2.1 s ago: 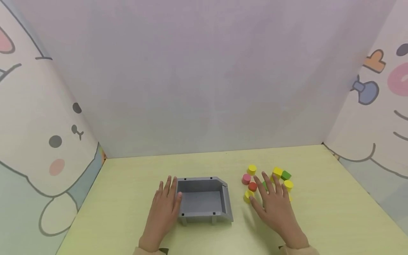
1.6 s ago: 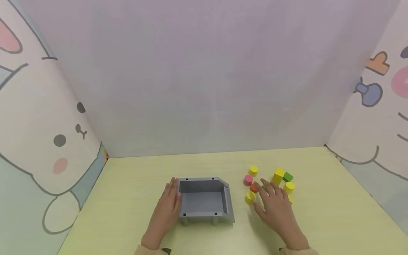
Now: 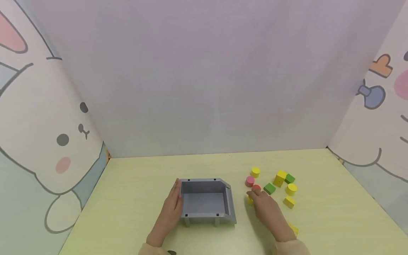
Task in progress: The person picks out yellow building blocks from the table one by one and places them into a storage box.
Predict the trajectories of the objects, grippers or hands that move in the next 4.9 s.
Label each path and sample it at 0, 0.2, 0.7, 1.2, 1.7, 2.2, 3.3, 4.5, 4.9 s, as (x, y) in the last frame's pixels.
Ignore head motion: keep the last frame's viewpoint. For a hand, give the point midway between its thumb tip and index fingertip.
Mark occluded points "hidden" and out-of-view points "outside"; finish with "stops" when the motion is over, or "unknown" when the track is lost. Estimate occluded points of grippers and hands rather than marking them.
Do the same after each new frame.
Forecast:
yellow cylinder block: (251, 200) (250, 201) (248, 198) (243, 194) (234, 193) (223, 196) (217, 206) (219, 209) (220, 209)
right hand: (254, 197) (254, 196) (253, 193) (249, 190) (240, 189) (230, 195) (222, 205) (223, 208) (224, 208)

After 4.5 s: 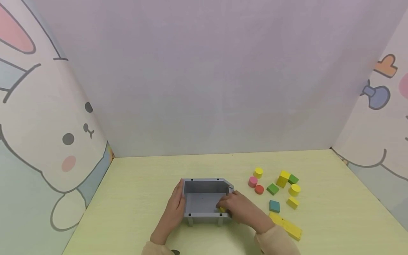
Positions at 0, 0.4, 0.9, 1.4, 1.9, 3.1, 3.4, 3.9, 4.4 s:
right hand: (226, 208) (227, 208) (227, 206) (232, 201) (244, 198) (275, 210) (278, 215) (279, 221) (281, 223)

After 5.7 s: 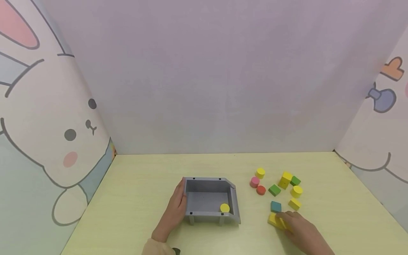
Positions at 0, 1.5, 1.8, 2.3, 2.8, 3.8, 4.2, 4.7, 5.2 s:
long flat yellow block: (282, 224) (263, 208) (258, 205) (247, 201) (235, 196) (221, 193) (216, 193) (213, 194) (213, 196)
right hand: (281, 224) (265, 208) (261, 204) (250, 199) (239, 195) (225, 194) (220, 194) (217, 193) (216, 195)

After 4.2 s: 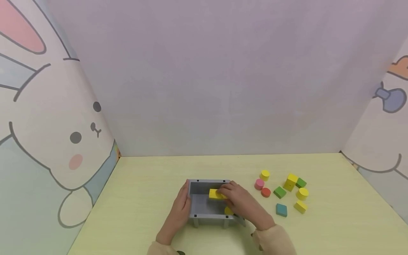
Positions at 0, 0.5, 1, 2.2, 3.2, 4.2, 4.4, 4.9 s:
right hand: (225, 196) (221, 196) (221, 197) (222, 199) (222, 201) (224, 199) (228, 197) (238, 195)

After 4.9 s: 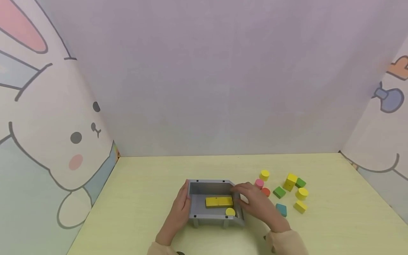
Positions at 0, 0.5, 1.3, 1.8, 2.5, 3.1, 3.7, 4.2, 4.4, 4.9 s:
small yellow rectangular block: (300, 207) (300, 207) (300, 207) (300, 207) (300, 207) (299, 205) (299, 205) (298, 205) (297, 205) (291, 203)
right hand: (238, 195) (248, 193) (267, 195) (277, 194) (291, 198) (298, 203) (299, 204) (298, 204) (297, 204) (292, 202)

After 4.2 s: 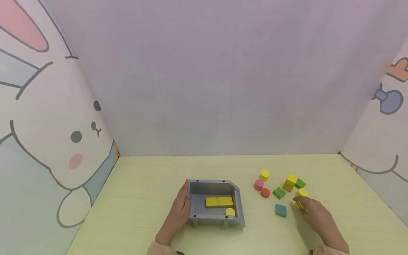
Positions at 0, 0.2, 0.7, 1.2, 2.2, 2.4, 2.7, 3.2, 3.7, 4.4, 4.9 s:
small yellow rectangular block: (298, 205) (297, 205) (291, 203) (286, 202) (270, 197) (265, 196) (260, 195) (249, 194) (238, 194) (222, 200) (221, 202)
right hand: (298, 204) (297, 204) (291, 202) (286, 201) (271, 196) (267, 194) (262, 193) (251, 192) (241, 193) (226, 198) (225, 200)

